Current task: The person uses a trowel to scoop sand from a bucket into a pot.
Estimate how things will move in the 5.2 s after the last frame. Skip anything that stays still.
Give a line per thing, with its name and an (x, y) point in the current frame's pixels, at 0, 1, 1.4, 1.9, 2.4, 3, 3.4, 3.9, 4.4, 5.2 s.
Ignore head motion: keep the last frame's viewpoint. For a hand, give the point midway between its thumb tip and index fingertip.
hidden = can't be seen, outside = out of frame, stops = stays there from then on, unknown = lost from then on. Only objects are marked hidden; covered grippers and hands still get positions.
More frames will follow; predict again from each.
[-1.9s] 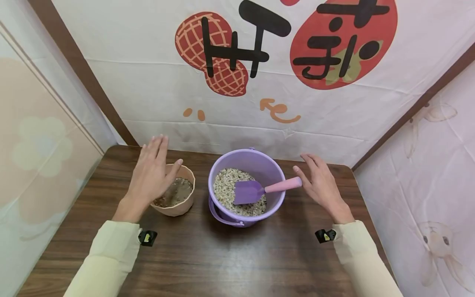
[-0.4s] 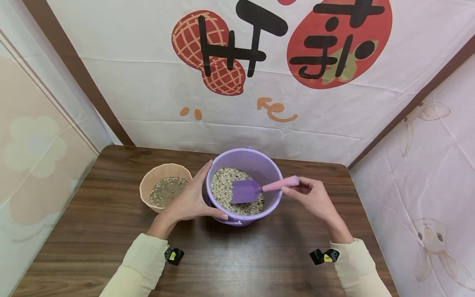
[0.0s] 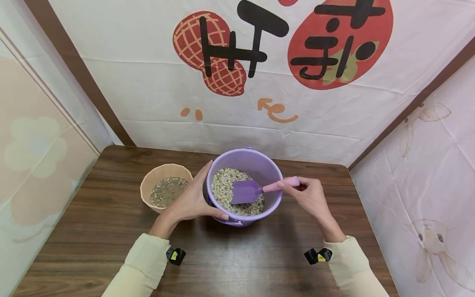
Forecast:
purple trowel with pink handle: (262, 189) (259, 185) (258, 184) (256, 181) (251, 183) (249, 181) (253, 179) (265, 178) (267, 179) (259, 176)
right hand: (272, 185) (265, 178) (258, 177) (256, 174) (254, 175) (253, 172) (260, 171) (273, 171) (275, 172) (268, 169)

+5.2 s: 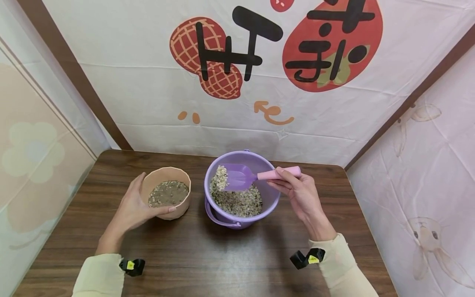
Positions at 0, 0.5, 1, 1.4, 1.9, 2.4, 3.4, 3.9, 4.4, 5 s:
purple trowel with pink handle: (256, 177) (230, 173) (203, 169) (192, 168) (183, 171) (182, 171) (228, 170) (255, 177) (266, 181) (267, 183)
left hand: (148, 189) (149, 190) (149, 190) (148, 190) (148, 190) (149, 190) (149, 190) (149, 189) (149, 189) (178, 185)
right hand: (264, 169) (240, 166) (208, 160) (194, 158) (180, 162) (177, 166) (232, 164) (261, 171) (272, 175) (273, 177)

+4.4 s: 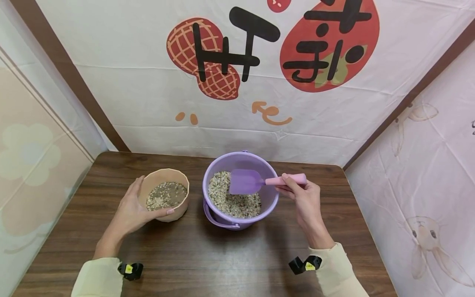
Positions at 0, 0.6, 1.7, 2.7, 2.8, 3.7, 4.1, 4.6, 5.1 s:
purple trowel with pink handle: (264, 181) (265, 184) (266, 184) (252, 170) (252, 169) (246, 176) (247, 178) (250, 177) (259, 180)
left hand: (147, 191) (177, 187) (208, 190) unknown
right hand: (271, 175) (271, 177) (270, 177) (251, 162) (251, 162) (246, 168) (249, 170) (256, 167) (266, 172)

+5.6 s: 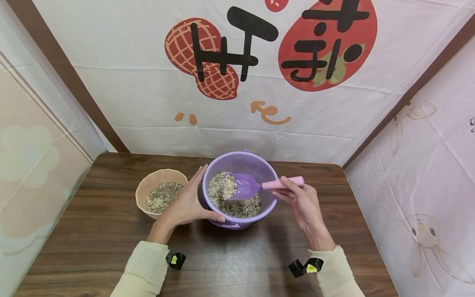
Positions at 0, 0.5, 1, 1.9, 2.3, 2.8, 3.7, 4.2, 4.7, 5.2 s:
purple trowel with pink handle: (261, 186) (261, 186) (260, 187) (235, 183) (206, 177) (184, 176) (180, 171) (186, 168) (207, 171) (245, 178)
left hand: (207, 190) (181, 187) (144, 191) (145, 193) unknown
right hand: (268, 179) (269, 179) (269, 179) (242, 174) (213, 167) (185, 164) (175, 165) (180, 164) (208, 164) (252, 171)

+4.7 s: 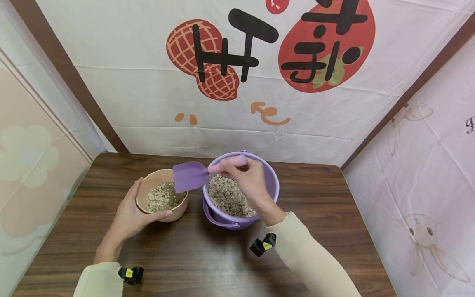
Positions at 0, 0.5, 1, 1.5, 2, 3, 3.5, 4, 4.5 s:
purple trowel with pink handle: (208, 171) (245, 178) (263, 185) (263, 185) (265, 186) (261, 191) (255, 192) (251, 189) (247, 186)
left hand: (145, 193) (145, 193) (146, 192) (162, 187) (204, 191) (208, 190) (208, 189) unknown
right hand: (208, 163) (252, 171) (269, 179) (271, 180) (273, 180) (257, 184) (250, 185) (249, 181) (248, 177)

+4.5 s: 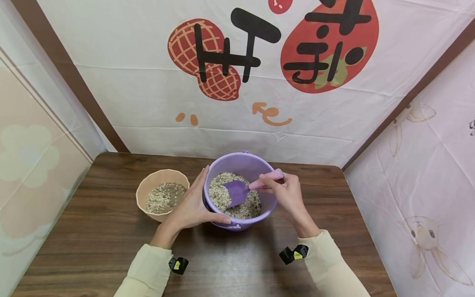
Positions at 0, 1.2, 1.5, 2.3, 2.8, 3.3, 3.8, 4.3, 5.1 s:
purple trowel with pink handle: (249, 187) (261, 184) (264, 187) (264, 188) (264, 189) (264, 189) (264, 185) (260, 180) (212, 174)
right hand: (249, 178) (267, 176) (270, 179) (270, 180) (271, 180) (270, 182) (272, 177) (268, 173) (220, 165)

